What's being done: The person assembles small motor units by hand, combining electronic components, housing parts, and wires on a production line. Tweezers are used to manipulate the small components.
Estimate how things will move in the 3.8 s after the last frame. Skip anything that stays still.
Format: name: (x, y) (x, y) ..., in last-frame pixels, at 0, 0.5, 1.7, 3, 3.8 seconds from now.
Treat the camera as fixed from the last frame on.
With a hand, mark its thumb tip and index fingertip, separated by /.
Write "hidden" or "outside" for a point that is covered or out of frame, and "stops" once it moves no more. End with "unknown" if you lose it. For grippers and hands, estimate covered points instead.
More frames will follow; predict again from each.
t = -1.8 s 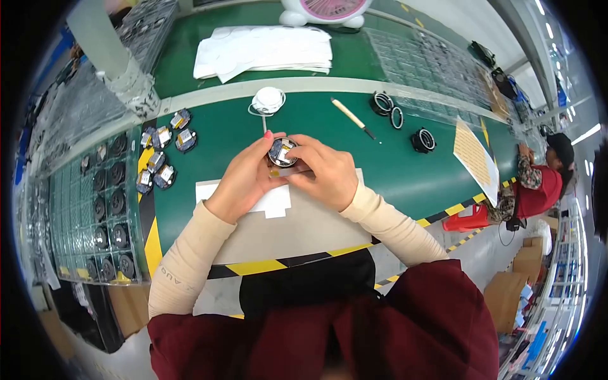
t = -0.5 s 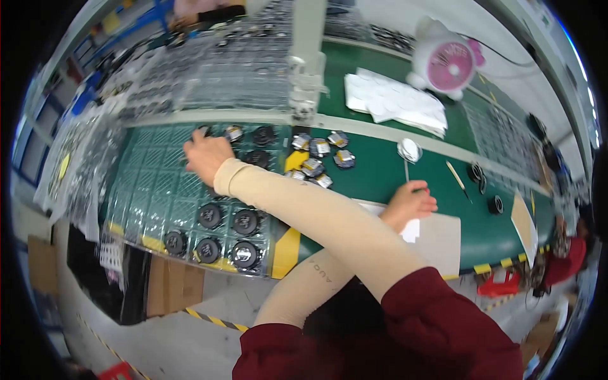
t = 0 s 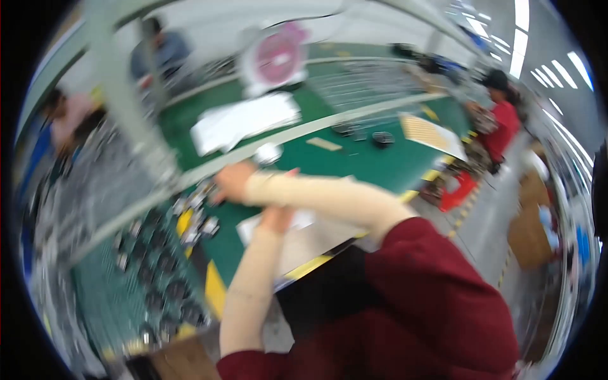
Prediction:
metal tweezers with yellow end: hidden hidden (278, 150) (303, 195) (348, 122)
left hand: (286, 178)/(297, 170) (272, 179)/(284, 173) (224, 172)/(234, 165) (220, 168)/(235, 161) (234, 166)/(246, 161)
right hand: (219, 203)/(227, 185) (203, 214)/(204, 198) (276, 157)/(274, 148) (308, 206)/(302, 193) (348, 129)/(350, 125)

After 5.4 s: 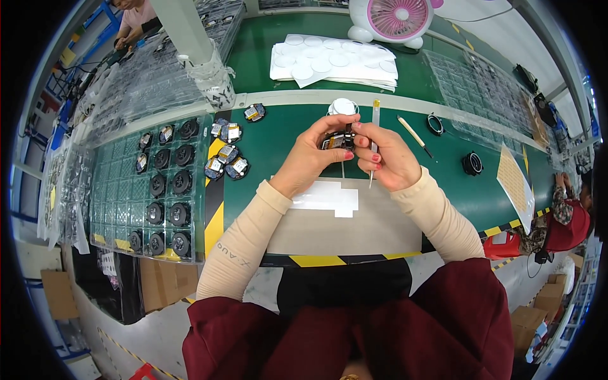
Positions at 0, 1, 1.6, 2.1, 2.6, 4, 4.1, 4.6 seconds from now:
round black module with circuit board and battery: (333, 142) (299, 123) (306, 131) (335, 159) (339, 160) (349, 151) (344, 157) (344, 160)
metal tweezers with yellow end: (374, 141) (359, 97) (346, 113) (375, 111) (368, 121) (357, 180) (353, 184) (352, 185)
black housing ring: (348, 136) (305, 102) (314, 107) (352, 129) (364, 131) (350, 151) (345, 157) (345, 160)
black housing ring: (346, 139) (323, 150) stops
left hand: (350, 156)/(355, 120) (281, 99)/(311, 91) (290, 103)/(315, 107) (335, 125)/(358, 139) (356, 150)/(363, 146) (344, 151)/(355, 138) (346, 155)/(347, 145) (344, 153)/(342, 150)
right hand: (360, 124)/(359, 129) (353, 104)/(361, 109) (341, 111)/(340, 100) (359, 122)/(355, 115) (364, 136)/(360, 115) (363, 167)/(359, 129) (360, 172)/(352, 137) (346, 177)/(353, 141)

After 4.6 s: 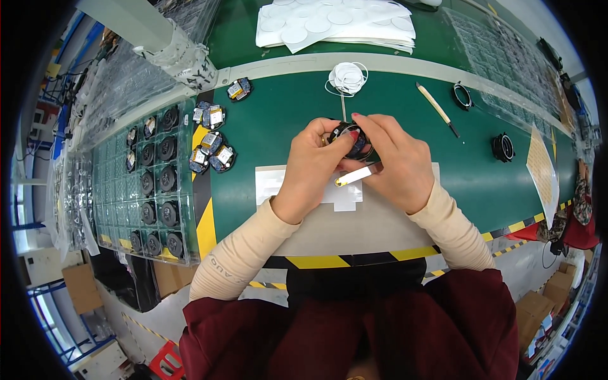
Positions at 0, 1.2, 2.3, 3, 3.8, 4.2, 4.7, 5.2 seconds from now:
round black module with circuit board and battery: (350, 142) (353, 147) (365, 125) (342, 128) (352, 135) (347, 132) (326, 110) (335, 113)
metal tweezers with yellow end: (359, 174) (359, 175) (407, 126) (364, 121) (385, 122) (390, 123) (393, 166) (374, 176)
black housing ring: (351, 142) (355, 147) (365, 124) (342, 128) (352, 135) (347, 132) (326, 110) (335, 113)
left hand: (349, 133)/(347, 129) (351, 138)/(349, 135) (353, 131)/(359, 116) (339, 129)/(337, 121) (348, 137)/(346, 125) (345, 131)/(343, 122) (319, 110)/(333, 102) (330, 112)/(345, 102)
right hand: (352, 162)/(359, 119) (349, 166)/(359, 125) (375, 132)/(371, 112) (372, 134)/(371, 116) (367, 133)/(357, 112) (367, 130)/(367, 116) (398, 134)/(384, 164) (375, 160)/(366, 167)

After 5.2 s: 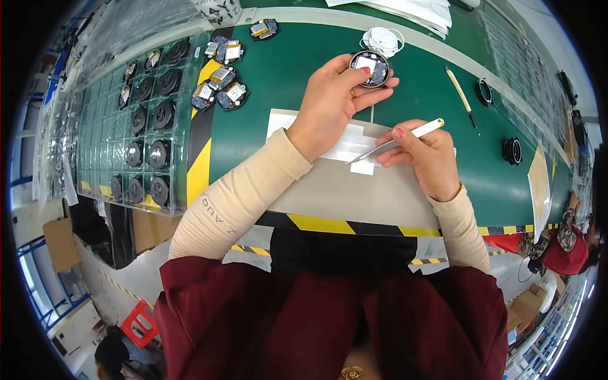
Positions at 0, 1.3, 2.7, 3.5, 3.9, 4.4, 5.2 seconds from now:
round black module with circuit board and battery: (369, 69) (365, 70) (369, 84) (358, 84) stops
metal tweezers with yellow end: (395, 142) (452, 69) (438, 94) (411, 106) (411, 113) (411, 114) (430, 127)
black housing ring: (369, 69) (365, 70) (369, 84) (358, 84) stops
left hand: (365, 66)/(379, 62) (364, 63)/(373, 60) (367, 73)/(378, 67) (356, 66)/(362, 67) stops
right hand: (400, 127)/(388, 132) (467, 72)/(457, 59) (441, 96)/(441, 84) (404, 124)/(408, 113) (403, 115)/(405, 104) (401, 114)/(404, 102) (407, 111)/(411, 97)

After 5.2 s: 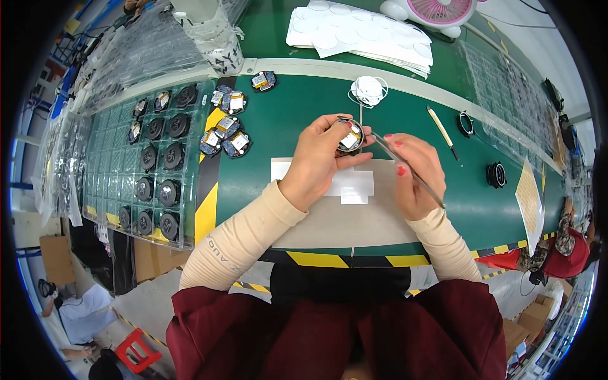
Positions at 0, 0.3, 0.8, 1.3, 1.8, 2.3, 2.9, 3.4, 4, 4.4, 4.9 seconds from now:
round black module with circuit board and battery: (349, 136) (350, 137) (350, 135) (356, 135) (244, 114) (128, 159) stops
metal tweezers with yellow end: (409, 169) (366, 147) (367, 146) (370, 145) (372, 145) (368, 150) (436, 151) (474, 154) (414, 127) (394, 143) (378, 168)
black housing ring: (349, 136) (350, 137) (350, 135) (356, 135) (244, 114) (128, 159) stops
black housing ring: (465, 123) (465, 123) (465, 123) (465, 123) (465, 123) (465, 123) (465, 123) (465, 123) (403, 109) (360, 116) (363, 130)
left hand: (346, 121)/(352, 120) (352, 131)/(355, 120) (352, 131)/(354, 119) (356, 129)/(360, 119) (239, 108)/(238, 92) (131, 152)/(123, 150) (351, 214)/(340, 202) (397, 166)/(397, 174) (363, 102)/(388, 113) (352, 106)/(372, 90) (361, 117)/(380, 111)
right hand: (389, 157)/(391, 145) (369, 152)/(363, 132) (368, 154)/(364, 129) (375, 152)/(367, 129) (378, 151)/(373, 140) (376, 155)/(367, 146) (395, 148)/(390, 137) (476, 157)/(479, 147) (425, 133)/(426, 124) (380, 140)/(369, 119) (377, 155)/(368, 141)

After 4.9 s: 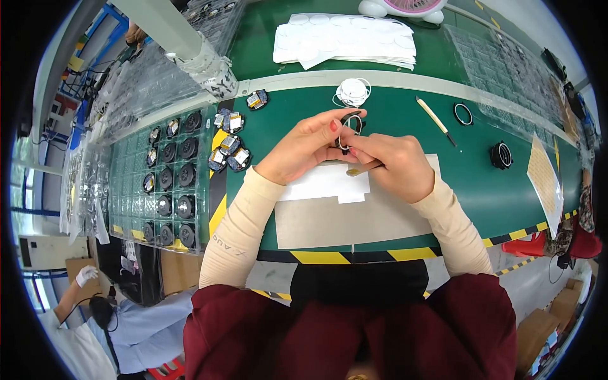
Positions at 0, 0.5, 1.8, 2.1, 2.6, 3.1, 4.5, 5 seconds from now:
metal tweezers with yellow end: (366, 167) (360, 189) (351, 144) (365, 100) (379, 98) (389, 77) (340, 114) (326, 115)
black housing ring: (331, 141) (331, 141) (331, 141) (331, 141) (331, 141) (331, 141) (306, 127) (306, 142)
black housing ring: (351, 133) (354, 150) (329, 123) (312, 106) (292, 96) (283, 88) (303, 93) (303, 99)
left hand: (338, 121)/(361, 112) (352, 137)/(368, 136) (319, 94)/(346, 110) (291, 85)/(329, 97) (273, 80)/(313, 85) (263, 77)/(300, 76) (275, 93)/(308, 89) (276, 99)/(307, 94)
right hand: (364, 155)/(352, 143) (362, 168)/(364, 171) (344, 122)/(341, 117) (360, 95)/(357, 88) (368, 97)/(370, 93) (375, 79)/(374, 72) (319, 115)/(316, 104) (317, 127)/(318, 120)

